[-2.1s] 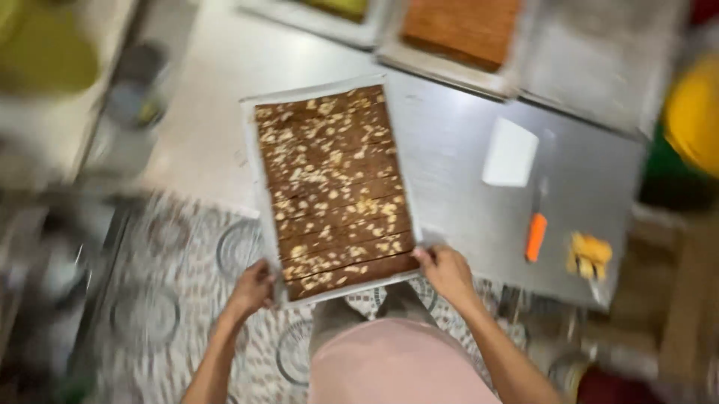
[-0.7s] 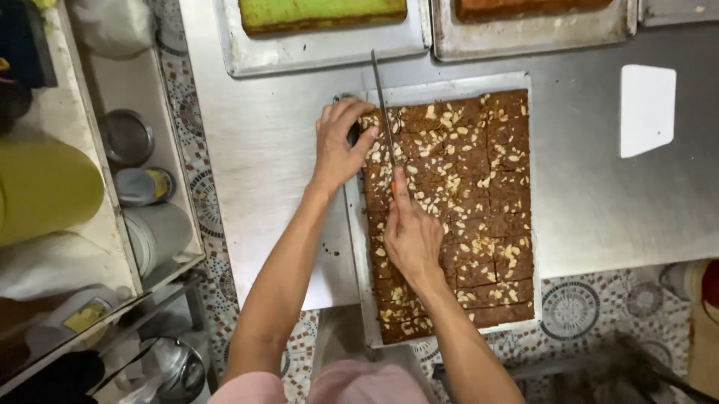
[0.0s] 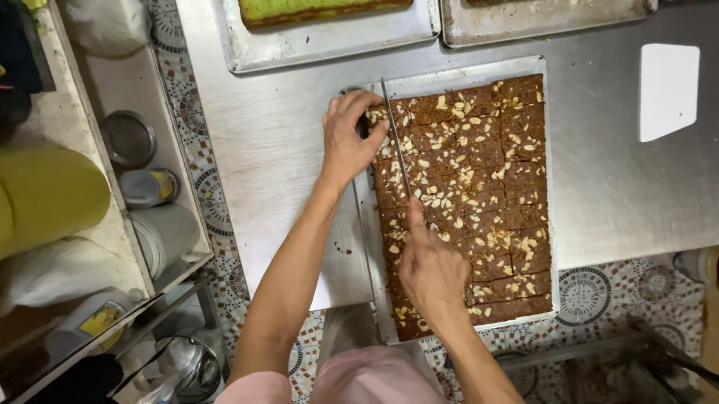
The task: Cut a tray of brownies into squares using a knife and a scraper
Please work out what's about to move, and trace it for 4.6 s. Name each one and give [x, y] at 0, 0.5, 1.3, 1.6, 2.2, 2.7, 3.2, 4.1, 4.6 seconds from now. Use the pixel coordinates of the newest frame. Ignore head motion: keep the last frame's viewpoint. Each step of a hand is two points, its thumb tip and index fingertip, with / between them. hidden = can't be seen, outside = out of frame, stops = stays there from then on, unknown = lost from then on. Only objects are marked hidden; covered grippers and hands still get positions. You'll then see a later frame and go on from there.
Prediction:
long knife with orange handle: [404, 177] [399, 165] [405, 209] [410, 234] [418, 257] [420, 274] [420, 287] [424, 309] [433, 353]
left hand: [389, 126]/[381, 102] [382, 119]/[381, 103] [385, 143]/[377, 98] [383, 147]/[376, 100] [383, 145]/[375, 99] [414, 345]/[404, 275] [392, 207]/[381, 179] [396, 230]/[391, 210] [401, 251]/[396, 229]
right hand: [416, 241]/[416, 199] [412, 223]/[413, 186] [414, 263]/[420, 230] [420, 290]/[426, 256] [436, 308]/[436, 269] [433, 318]/[434, 280] [434, 329]/[433, 293] [432, 347]/[435, 311] [444, 399]/[450, 366]

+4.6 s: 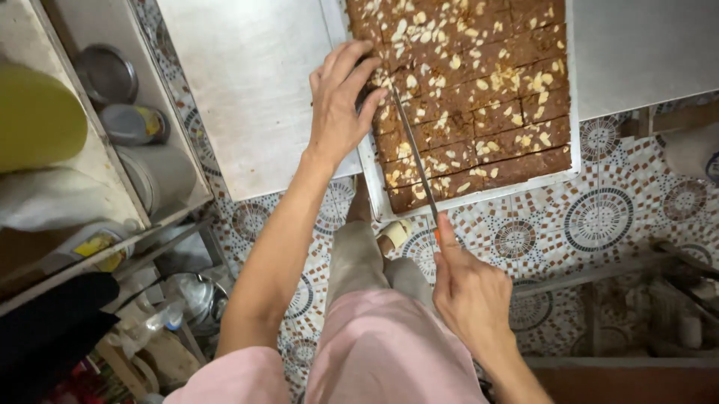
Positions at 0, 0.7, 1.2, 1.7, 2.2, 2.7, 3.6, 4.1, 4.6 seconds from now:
long knife with orange handle: [426, 186] [427, 199] [440, 244] [438, 243] [434, 243] [429, 252] outside outside outside
left hand: [387, 88]/[380, 61] [421, 213]/[402, 137] [421, 214]/[394, 140] [421, 212]/[395, 142] [419, 210]/[394, 140] [412, 207]/[397, 139] outside outside outside
right hand: [444, 256]/[449, 215] [438, 257]/[438, 215] [458, 317]/[459, 269] [455, 300]/[453, 261] [448, 301]/[448, 262] [435, 303]/[441, 275] [435, 15]/outside [453, 46]/[456, 2] [452, 34]/outside

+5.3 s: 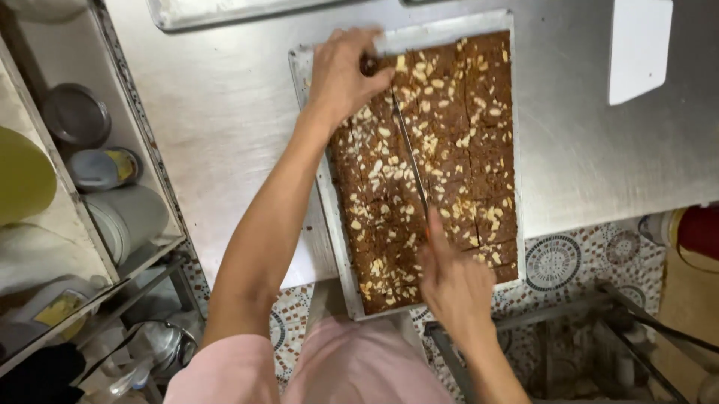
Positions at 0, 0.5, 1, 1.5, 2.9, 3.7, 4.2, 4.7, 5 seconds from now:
long knife with orange handle: [420, 187] [428, 215] [430, 241] [423, 230] [437, 314] [442, 343] [435, 346] [476, 180] [454, 99]
left hand: [395, 72]/[384, 32] [399, 168]/[398, 128] [401, 167]/[395, 128] [396, 297]/[411, 258] [425, 307]/[412, 245] [427, 305]/[412, 248] [424, 304]/[412, 251] [448, 246]/[443, 210] [433, 75]/[432, 36]
right hand: [432, 246]/[439, 207] [440, 272]/[446, 235] [445, 310]/[452, 273] [434, 289]/[435, 252] [448, 368]/[454, 336] [452, 397]/[458, 365] [440, 390]/[447, 366] [469, 234]/[481, 202] [455, 164]/[461, 124]

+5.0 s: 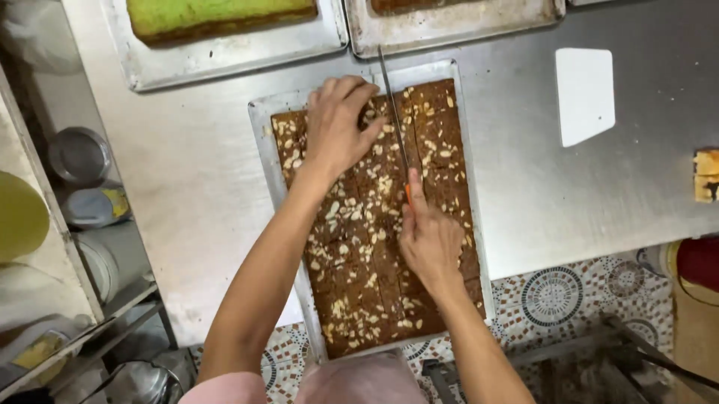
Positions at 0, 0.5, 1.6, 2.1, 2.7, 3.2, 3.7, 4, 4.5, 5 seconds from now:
long knife with orange handle: [402, 149] [412, 179] [415, 215] [419, 230] [424, 257] [426, 273] [430, 294] [432, 303] [439, 331] [446, 353]
left hand: [383, 127]/[377, 93] [390, 125]/[381, 100] [393, 124]/[380, 95] [407, 322]/[413, 264] [405, 328]/[410, 270] [395, 319]/[412, 275] [404, 329]/[412, 274] [413, 336]/[412, 272] [422, 338]/[413, 281] [426, 339]/[413, 281]
right hand: [409, 210]/[410, 172] [425, 241]/[427, 204] [427, 273]/[432, 237] [431, 293]/[432, 256] [436, 319]/[442, 282] [435, 334]/[442, 296] [439, 350]/[443, 310] [438, 360]/[438, 320] [448, 392]/[451, 353] outside/[458, 372]

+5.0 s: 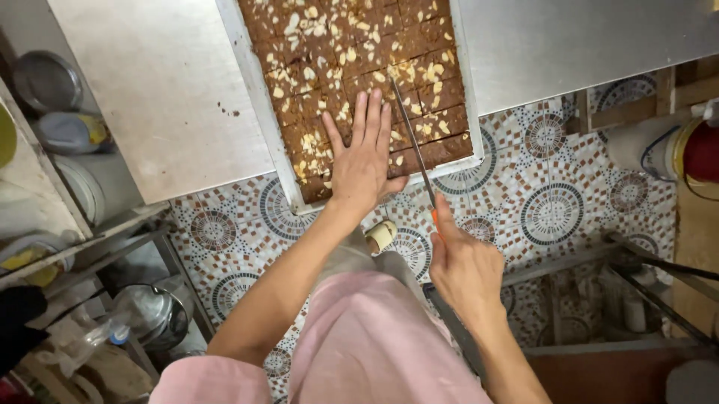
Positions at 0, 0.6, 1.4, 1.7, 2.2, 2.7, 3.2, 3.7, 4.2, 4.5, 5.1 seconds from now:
long knife with orange handle: [426, 178] [431, 206] [431, 217] [433, 229] [474, 204] outside outside outside outside outside outside
left hand: [406, 179]/[388, 105] [413, 185]/[387, 104] [413, 184]/[386, 104] [414, 183]/[386, 104] [403, 181]/[389, 104] [412, 19]/outside outside outside outside outside outside
right hand: [438, 239]/[440, 197] [448, 267]/[450, 225] [446, 273]/[450, 235] [444, 283]/[452, 250] [473, 249]/[480, 221] [452, 51]/[457, 5] outside outside outside outside [467, 38]/outside

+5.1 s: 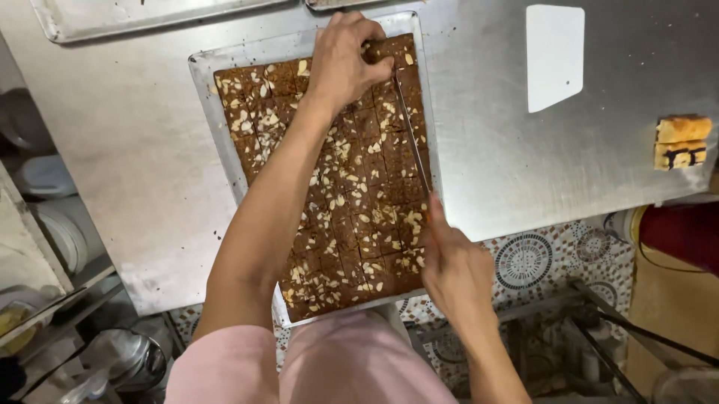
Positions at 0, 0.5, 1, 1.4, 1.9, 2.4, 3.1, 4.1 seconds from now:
long knife with orange handle: [421, 172] [422, 188] [426, 213] [428, 228] [431, 245] [437, 273] [434, 276] [439, 310]
left hand: [395, 63]/[381, 41] [408, 142]/[397, 113] [405, 140]/[394, 111] [404, 156]/[393, 117] [417, 294]/[409, 225] [420, 290]/[408, 224] [421, 292]/[410, 226] [424, 292]/[415, 238]
right hand: [438, 233]/[433, 195] [440, 247]/[434, 207] [442, 265]/[435, 229] [439, 284]/[442, 248] [441, 311]/[440, 272] [447, 337]/[448, 299] [442, 331]/[442, 298] [450, 361]/[446, 329]

